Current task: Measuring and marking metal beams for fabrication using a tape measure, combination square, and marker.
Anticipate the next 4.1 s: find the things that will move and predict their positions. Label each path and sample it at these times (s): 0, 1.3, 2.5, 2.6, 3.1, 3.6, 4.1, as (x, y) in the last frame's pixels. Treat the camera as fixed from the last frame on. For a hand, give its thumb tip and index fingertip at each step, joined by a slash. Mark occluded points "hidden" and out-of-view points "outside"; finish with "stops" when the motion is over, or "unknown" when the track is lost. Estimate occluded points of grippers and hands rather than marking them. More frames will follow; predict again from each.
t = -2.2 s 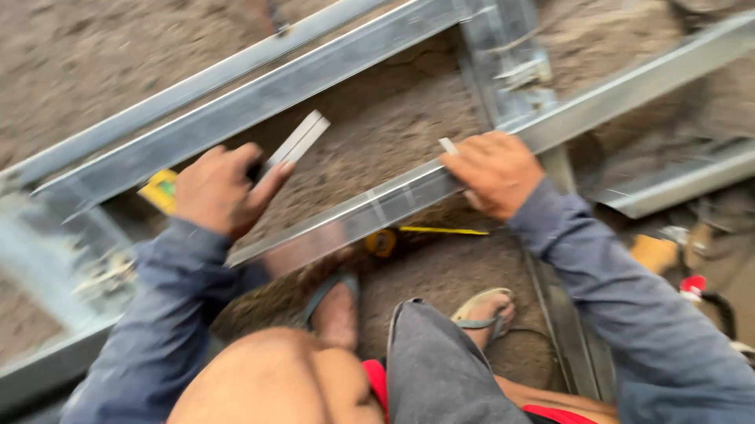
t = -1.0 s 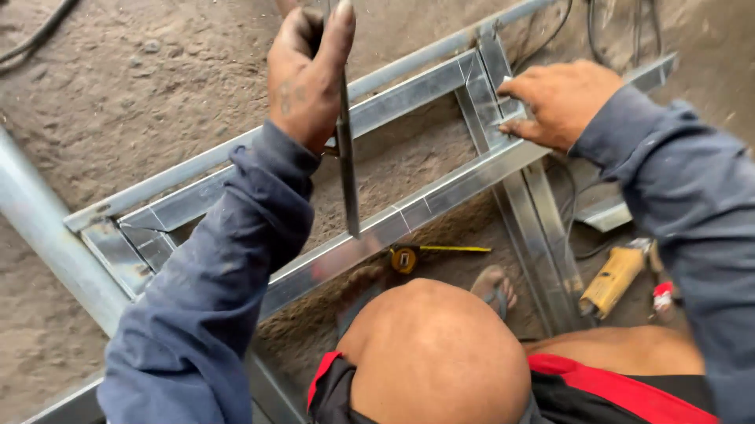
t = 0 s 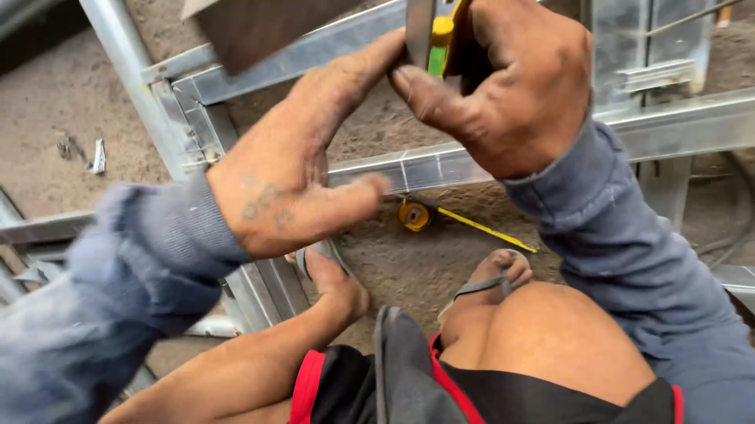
yellow combination square with steel blade: (427, 35) (354, 126) (356, 84) (348, 62) (328, 59) (364, 132) (382, 138)
white chalk marker: hidden hidden (448, 128) (450, 124) (454, 124) (451, 154) (446, 161)
long square steel tube with chalk marks: (383, 174) (352, 170) (335, 159) (334, 156) (330, 168) (334, 190) (337, 183)
left hand: (381, 176)/(400, 19) (349, 152)/(350, 130) (358, 119)/(333, 46) (329, 130)/(318, 26) (327, 112)/(346, 108) (347, 160)/(336, 155) (366, 174)/(347, 155)
right hand: (397, 82)/(449, 55) (469, 182)/(480, 135) (434, 167)/(442, 125) (431, 168)/(445, 121) (466, 189)/(449, 128) (456, 208)/(445, 153) (437, 205)/(439, 157)

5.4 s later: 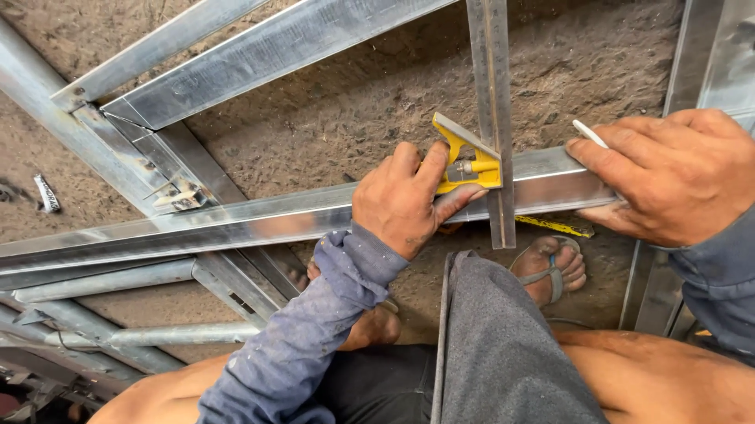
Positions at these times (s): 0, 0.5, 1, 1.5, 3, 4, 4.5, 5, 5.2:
yellow combination square with steel blade: (488, 141) (494, 138) (491, 143) (489, 137) (493, 147) (490, 157) (469, 150) (460, 131) (463, 127)
white chalk marker: (590, 134) (591, 135) (567, 208) (559, 207) (532, 203) (535, 220) (656, 155) (641, 146) (646, 152)
long square steel tube with chalk marks: (436, 198) (441, 194) (431, 206) (431, 206) (431, 206) (431, 206) (434, 208) (441, 190) (440, 182)
left hand: (477, 184)/(442, 143) (480, 185)/(446, 145) (474, 192)/(439, 154) (479, 192)/(441, 158) (473, 200)/(442, 161) (475, 200)/(440, 166) (458, 198)/(420, 172) (455, 195)/(415, 164) (458, 197)/(411, 179)
right hand: (583, 199)/(581, 135) (572, 207)/(582, 136) (569, 220)/(590, 200) (566, 218)/(582, 202) (538, 209)/(555, 205) (520, 215)/(536, 213) (619, 207)/(630, 161) (593, 182)/(610, 139) (590, 167)/(612, 142)

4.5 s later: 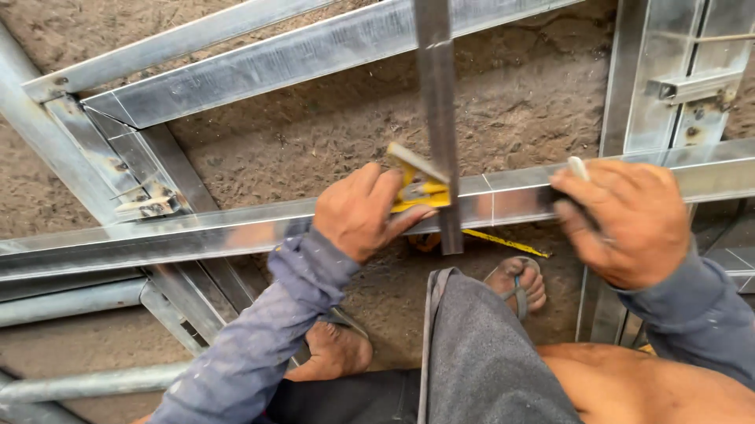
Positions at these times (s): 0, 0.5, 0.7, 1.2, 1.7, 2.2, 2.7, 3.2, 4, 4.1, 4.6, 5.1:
yellow combination square with steel blade: (439, 159) (431, 144) (433, 141) (422, 161) (446, 180) (454, 162) (458, 162) (465, 163) (469, 158) (471, 159) (467, 156) (478, 166)
white chalk marker: (578, 170) (565, 169) (569, 173) (560, 160) (534, 164) (535, 169) (529, 171) (529, 176) (538, 173) (554, 178) (509, 225) (509, 220)
long square steel tube with chalk marks: (407, 210) (410, 200) (409, 193) (397, 206) (397, 216) (392, 213) (394, 220) (398, 221) (395, 221) stops
left hand: (428, 201)/(396, 176) (426, 199)/(391, 170) (429, 200)/(388, 183) (421, 211)/(389, 181) (438, 223)/(400, 193) (449, 208)/(408, 180) (451, 205)/(416, 176) (454, 211)/(420, 185) (462, 207)/(428, 177) (463, 208)/(426, 179) (461, 209)/(425, 179) (469, 213)/(424, 194)
right hand: (555, 212)/(560, 174) (532, 198)/(543, 163) (529, 186)/(544, 164) (538, 213)/(541, 164) (529, 231)/(535, 174) (516, 221)/(529, 163) (538, 221)/(523, 172) (534, 224)/(522, 173) (543, 229)/(532, 169) (535, 239)/(539, 182) (513, 235)/(523, 219) (514, 223)/(518, 216)

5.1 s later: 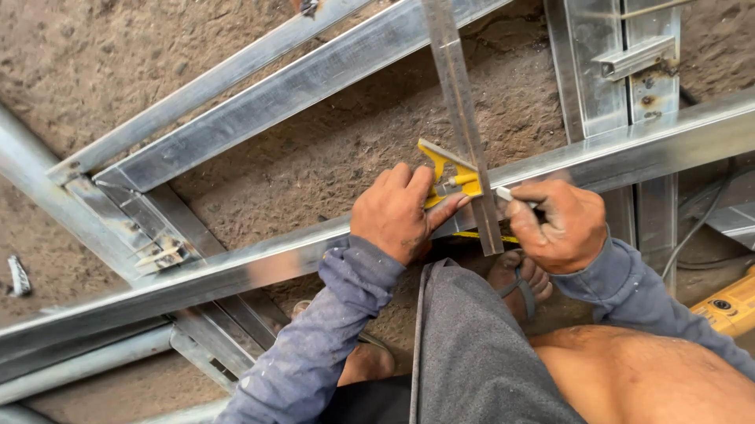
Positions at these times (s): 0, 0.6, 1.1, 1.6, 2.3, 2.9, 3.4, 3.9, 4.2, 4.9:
yellow combination square with steel blade: (465, 151) (460, 149) (453, 154) (462, 147) (473, 165) (379, 191) (387, 182) (387, 177) (385, 178) (453, 156)
white chalk marker: (507, 196) (526, 202) (521, 206) (499, 194) (552, 197) (560, 173) (555, 156) (541, 156) (539, 157) (548, 154)
left hand: (467, 194)/(423, 186) (463, 199)/(422, 183) (461, 203)/(422, 185) (466, 194)/(425, 185) (466, 205)/(425, 188) (395, 236)/(357, 226) (398, 223)/(361, 218) (401, 226)/(366, 216) (404, 229)/(368, 216) (459, 203)/(417, 193)
right hand: (512, 197)/(516, 190) (524, 203)/(541, 191) (519, 206)/(527, 195) (508, 204)/(510, 194) (572, 230)/(559, 204) (548, 189)/(544, 172) (560, 201)/(543, 165) (513, 213)/(533, 164) (510, 189)/(538, 169) (532, 211)/(534, 162)

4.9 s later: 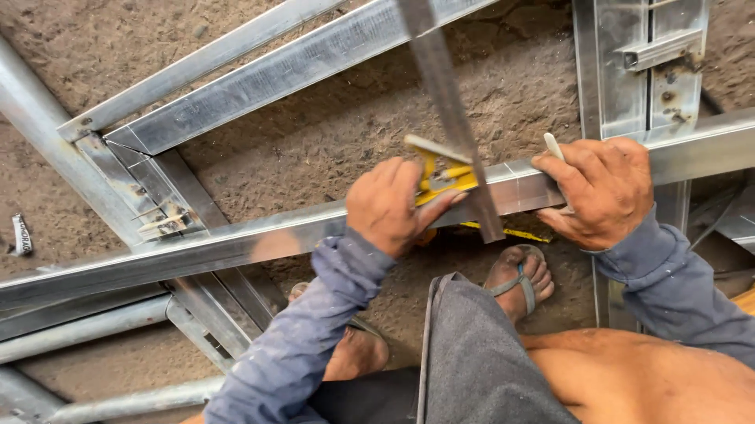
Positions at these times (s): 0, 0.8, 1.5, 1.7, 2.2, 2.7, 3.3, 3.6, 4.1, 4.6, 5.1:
yellow combination square with steel blade: (455, 139) (485, 134) (486, 134) (487, 132) (490, 133) (491, 142) (401, 172) (409, 175) (444, 196) (493, 180) (498, 160)
white chalk marker: (553, 148) (538, 152) (524, 190) (523, 189) (521, 189) (528, 244) (576, 169) (573, 196) (563, 164) (546, 154) (558, 160)
long square steel tube with chalk marks: (413, 206) (415, 210) (413, 212) (413, 212) (413, 212) (413, 212) (409, 221) (408, 224) (415, 222) (422, 215) (424, 216)
left hand: (458, 188)/(417, 174) (485, 181)/(443, 174) (482, 183)/(439, 175) (484, 183)/(441, 173) (485, 183)/(442, 173) (491, 189)/(443, 178) (407, 210)/(365, 215) (412, 215)/(367, 221) (442, 238)/(396, 228) (483, 222)/(439, 206) (491, 203)/(451, 188)
right hand: (532, 206)/(538, 154) (525, 205)/(526, 155) (531, 202)/(542, 194) (528, 201)/(541, 193) (524, 205)/(530, 193) (543, 275)/(546, 259) (566, 204)/(563, 175) (552, 203)/(558, 194) (567, 219)/(555, 175) (554, 217)/(543, 166) (555, 212)/(548, 165)

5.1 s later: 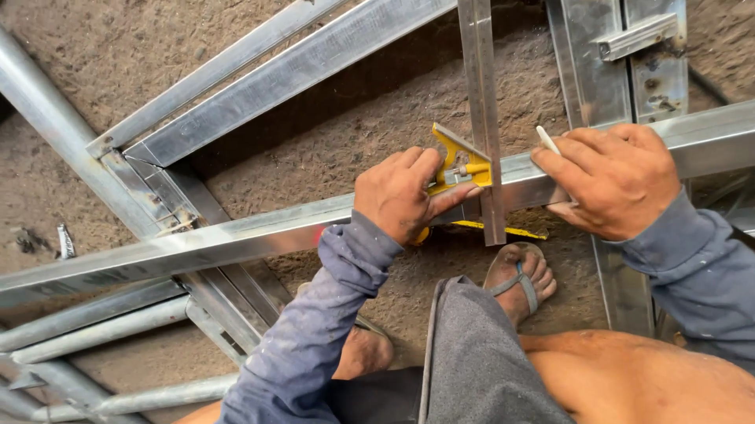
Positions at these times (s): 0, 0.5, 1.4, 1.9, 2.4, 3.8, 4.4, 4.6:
yellow combination square with steel blade: (478, 141) (474, 135) (473, 137) (476, 136) (479, 137) (478, 161) (339, 190) (340, 199)
white chalk marker: (547, 140) (543, 144) (542, 144) (569, 158) (521, 194) (556, 248) (570, 206) (569, 219)
long square steel tube with chalk marks: (413, 204) (409, 213) (412, 208) (417, 209) (417, 209) (417, 209) (400, 231) (400, 235)
left hand: (472, 187)/(430, 172) (475, 187)/(432, 174) (475, 193)/(432, 180) (480, 190)/(435, 179) (481, 189)/(434, 181) (473, 196)/(431, 186) (339, 233)/(316, 229) (340, 238)/(321, 234)
right hand: (548, 196)/(536, 146) (554, 199)/(535, 147) (549, 195)/(536, 144) (549, 201)/(560, 173) (521, 209)/(534, 200) (574, 269)/(563, 250) (552, 208)/(556, 202) (565, 209)/(557, 218)

